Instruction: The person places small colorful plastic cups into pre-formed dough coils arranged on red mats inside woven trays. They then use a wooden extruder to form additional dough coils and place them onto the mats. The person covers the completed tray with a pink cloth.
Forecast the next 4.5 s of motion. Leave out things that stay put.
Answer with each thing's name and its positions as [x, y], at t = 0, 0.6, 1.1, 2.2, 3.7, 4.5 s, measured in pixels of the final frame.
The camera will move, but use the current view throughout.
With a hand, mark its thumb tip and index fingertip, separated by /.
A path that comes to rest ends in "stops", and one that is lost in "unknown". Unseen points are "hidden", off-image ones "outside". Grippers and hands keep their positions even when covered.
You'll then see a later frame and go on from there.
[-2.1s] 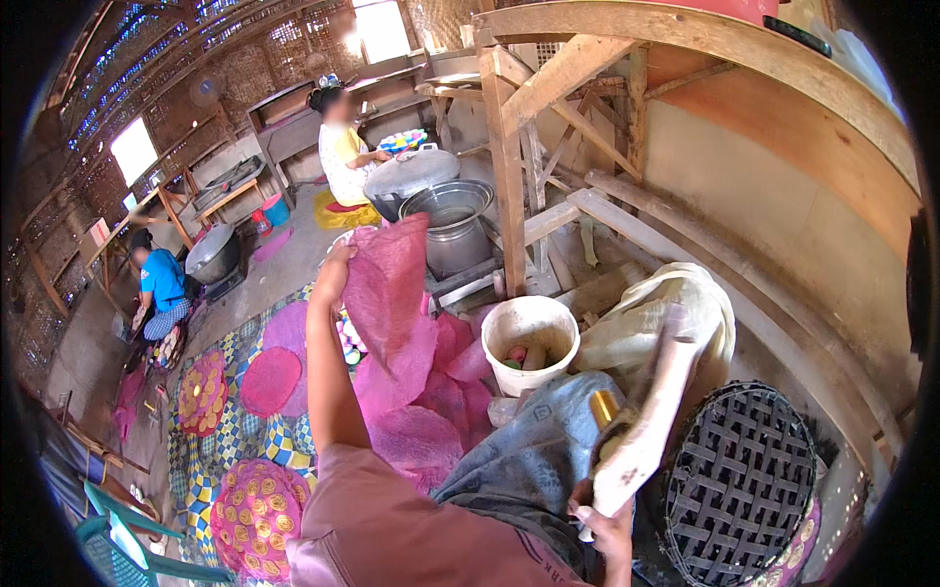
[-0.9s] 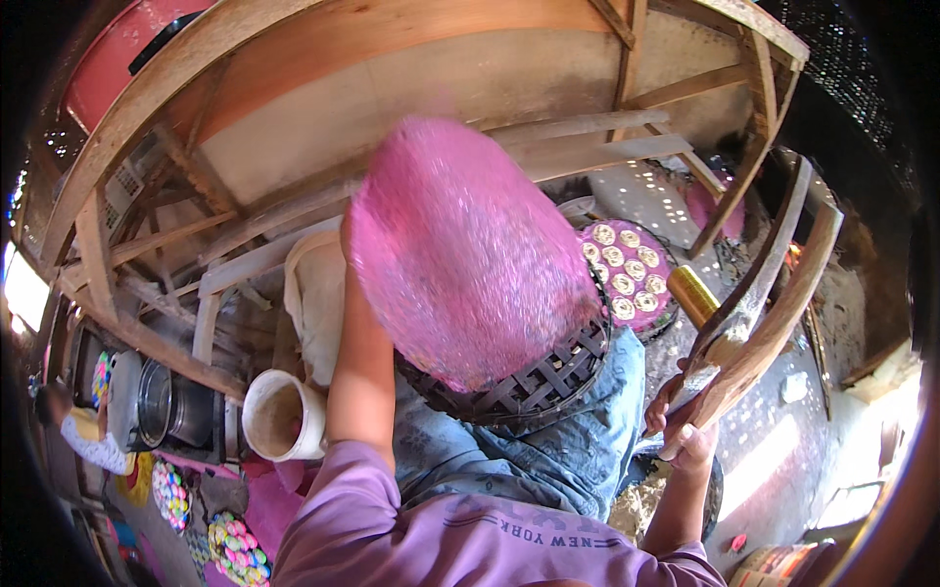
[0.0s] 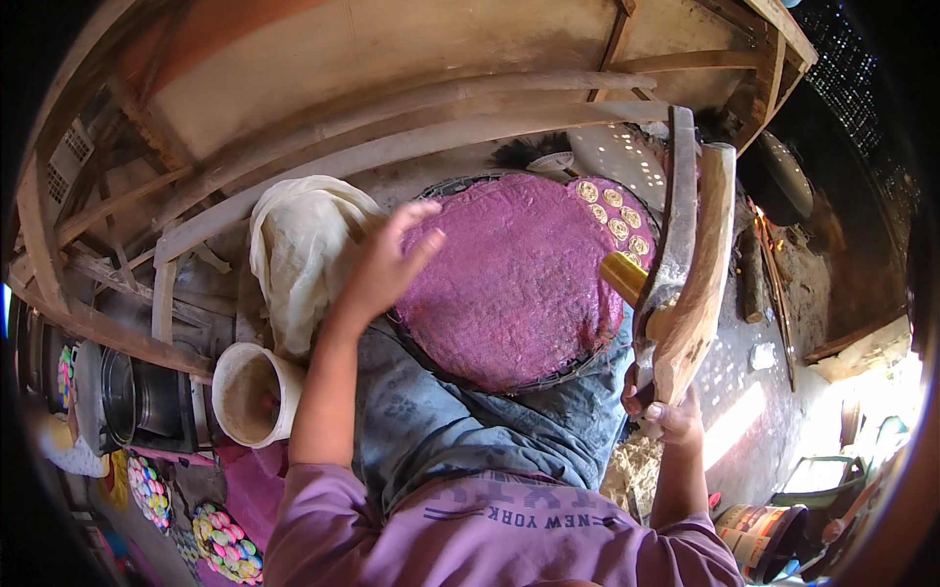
dark wooden extruder handle with brass barrel: [661, 293] [524, 287] [451, 187] [458, 176] [481, 159] [475, 163]
light wooden extruder plunger: [698, 301] [562, 249] [453, 163] [471, 152] [490, 131] [480, 136]
left hand: [438, 239]/[435, 210] [360, 110]/[479, 80] [341, 131]/[365, 123] [406, 132]/[436, 158] [334, 71]/[392, 75] [356, 95]/[385, 105]
right hand: [647, 416]/[638, 360] [626, 373]/[567, 362] [485, 156]/[503, 210] [521, 152]/[528, 202] [550, 140]/[549, 204] [524, 128]/[553, 178]

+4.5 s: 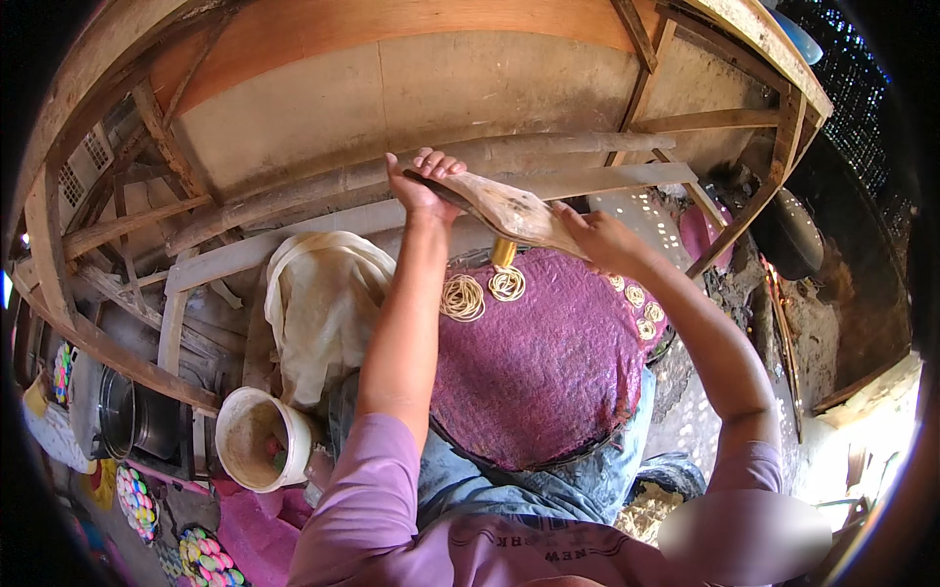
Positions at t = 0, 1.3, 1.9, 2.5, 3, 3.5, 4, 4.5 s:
dark wooden extruder handle with brass barrel: [505, 238] [535, 259] [529, 251] [502, 445] [638, 486] [663, 498] [691, 482] [737, 394]
light wooden extruder plunger: [511, 210] [549, 236] [540, 231] [513, 411] [629, 468] [731, 533] [702, 519] [704, 462]
left hand: [387, 153]/[417, 169] [421, 164]/[472, 181] [321, 215]/[373, 218] [558, 444]/[564, 418] [634, 508]/[633, 506] [644, 511]/[648, 499] [704, 492]/[716, 460] [738, 402]/[728, 401]
right hand: [557, 206]/[580, 255] [590, 246]/[593, 291] [579, 238]/[588, 286] [575, 432]/[586, 403] [689, 454]/[675, 441] [773, 468]/[783, 453] [729, 542]/[728, 530] [589, 563]/[595, 562]

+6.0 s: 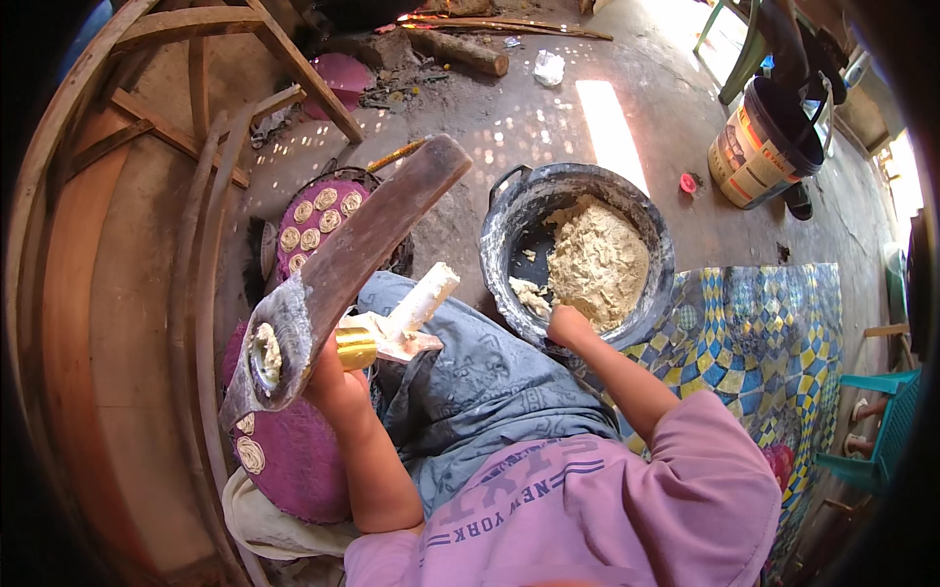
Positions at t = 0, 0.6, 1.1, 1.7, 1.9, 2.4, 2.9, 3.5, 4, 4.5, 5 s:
dark wooden extruder handle with brass barrel: [279, 346] [73, 345] [210, 316] [217, 484] [213, 518] [217, 521] [192, 520] [161, 465] [224, 483] [203, 531] [214, 555]
light wooden extruder plunger: [397, 332] [175, 370] [196, 425] [238, 521] [252, 543] [281, 583] [269, 583] [258, 580] [247, 577] outside outside
dough-covered knife: [564, 305] [559, 273] [256, 301] [201, 571] [190, 580] [217, 586] [181, 546] [120, 436] [182, 519] outside outside
left hand: [311, 317]/[310, 312] [118, 320]/[96, 300] [219, 305]/[198, 302] [224, 474]/[205, 479] [214, 504]/[206, 509] [225, 515]/[214, 526] [193, 513]/[189, 521] [160, 441]/[150, 444] [225, 479]/[207, 488] [205, 516]/[196, 531] [211, 545]/[206, 562]
right hand: [555, 320]/[556, 319] [589, 287]/[582, 279] [375, 308]/[336, 274] [217, 478]/[197, 488] [181, 495]/[168, 514] [197, 527]/[195, 535] [149, 486]/[143, 500] [174, 321]/[138, 345] [236, 411]/[208, 438] [261, 501]/[216, 502] [297, 511]/[269, 504]

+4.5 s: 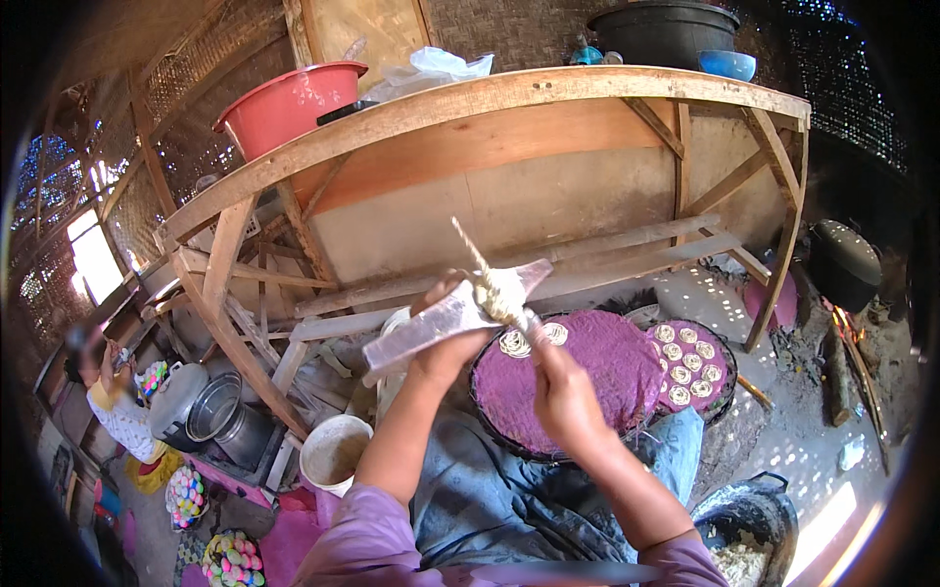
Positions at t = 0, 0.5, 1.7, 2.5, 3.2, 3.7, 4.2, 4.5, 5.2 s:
dark wooden extruder handle with brass barrel: [477, 302] [437, 306] [296, 272] [312, 275] [377, 293] [396, 342] [504, 380] [529, 470] [585, 280]
light wooden extruder plunger: [388, 350] [356, 363] [407, 336] [408, 308] [478, 364] [594, 372] [526, 325] [515, 408] [628, 240]
dough-covered knife: [496, 293] [483, 343] [486, 358] [716, 377] hidden hidden hidden hidden hidden
left hand: [493, 307]/[479, 295] [445, 304]/[430, 295] [302, 264]/[312, 274] [319, 261]/[326, 262] [382, 282]/[390, 295] [424, 349]/[417, 330] [522, 408]/[528, 377] [516, 464]/[530, 428] [505, 161]/[564, 153]
right hand: [543, 366]/[536, 324] [528, 398]/[519, 370] [546, 379]/[530, 361] [745, 427]/[741, 409] [702, 444]/[679, 435] [625, 369]/[581, 402] [544, 378]/[563, 309] [566, 423]/[559, 410] [683, 267]/[628, 331]

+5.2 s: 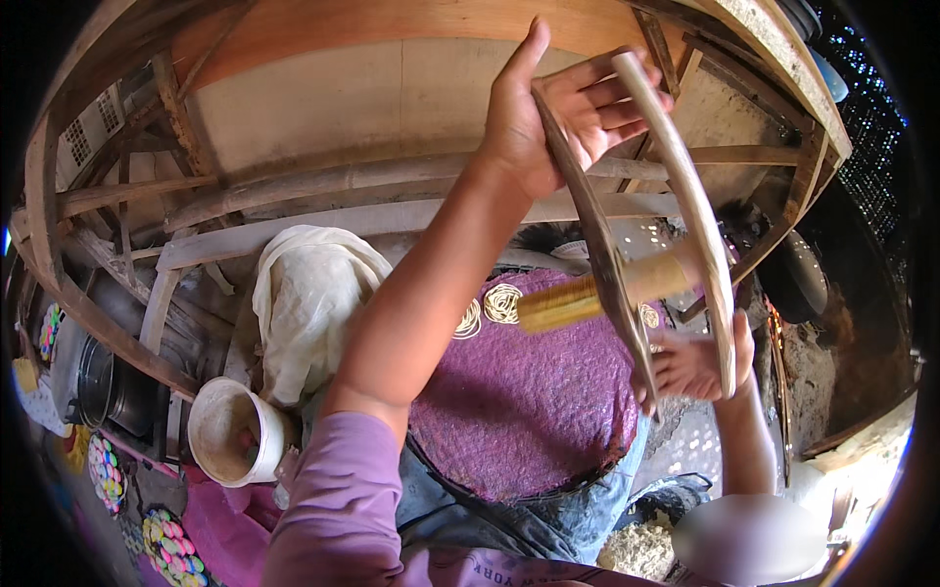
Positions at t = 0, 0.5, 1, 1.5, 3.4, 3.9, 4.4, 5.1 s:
dark wooden extruder handle with brass barrel: [611, 282] [553, 265] [527, 250] [532, 252] [582, 257] [635, 264] [509, 342] [447, 341]
light wooden extruder plunger: [702, 249] [575, 222] [550, 209] [561, 219] [636, 248] [693, 264] [620, 287] [458, 283]
left hand: [521, 27]/[631, 58] [464, 146]/[500, 140] [427, 120]/[476, 114] [485, 215]/[491, 239] [479, 254]/[463, 250] [514, 233]/[501, 231] [350, 68]/[503, 60] [297, 206]/[327, 194]
right hand: [742, 308]/[629, 347] [622, 249]/[594, 289] [599, 244]/[569, 281] [604, 267]/[567, 289] [664, 312]/[607, 300] [716, 332]/[649, 308] [683, 343]/[558, 386] [529, 304]/[505, 316]

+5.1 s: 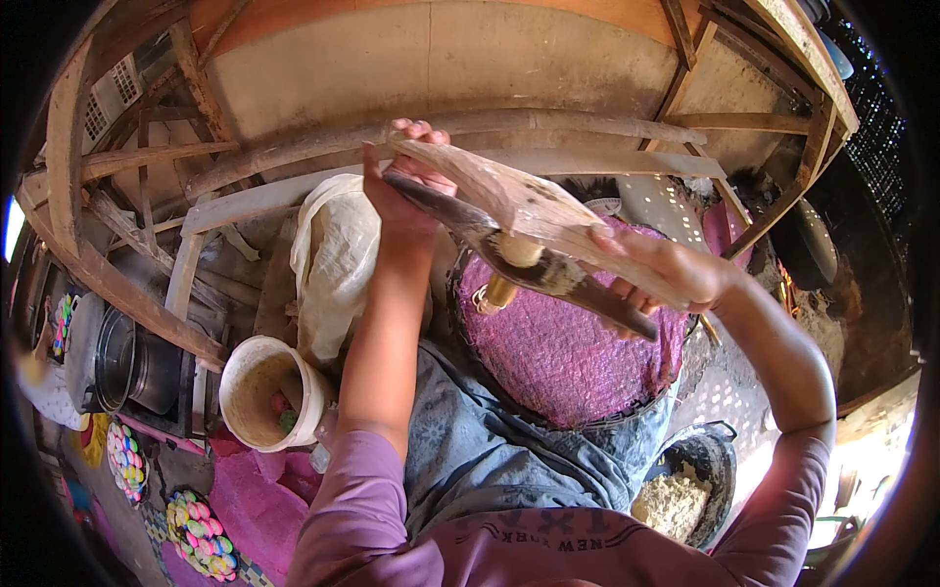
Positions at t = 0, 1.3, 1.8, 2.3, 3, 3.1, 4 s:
dark wooden extruder handle with brass barrel: [521, 264] [550, 257] [564, 246] [586, 244] [568, 249] [584, 253] [607, 255]
light wooden extruder plunger: [532, 208] [572, 218] [590, 210] [628, 210] [579, 208] [596, 215] [624, 229]
left hand: [359, 143]/[394, 129] [504, 213]/[509, 243] [492, 259]/[496, 245] [399, 102]/[475, 82] [424, 122]/[467, 126] [428, 125]/[471, 127] [550, 193]/[545, 188]
right hand: [606, 221]/[571, 242] [636, 268]/[599, 286] [642, 262]/[607, 276] [686, 271]/[633, 288] [645, 229]/[613, 259] [658, 231]/[625, 260] [675, 263]/[649, 294]

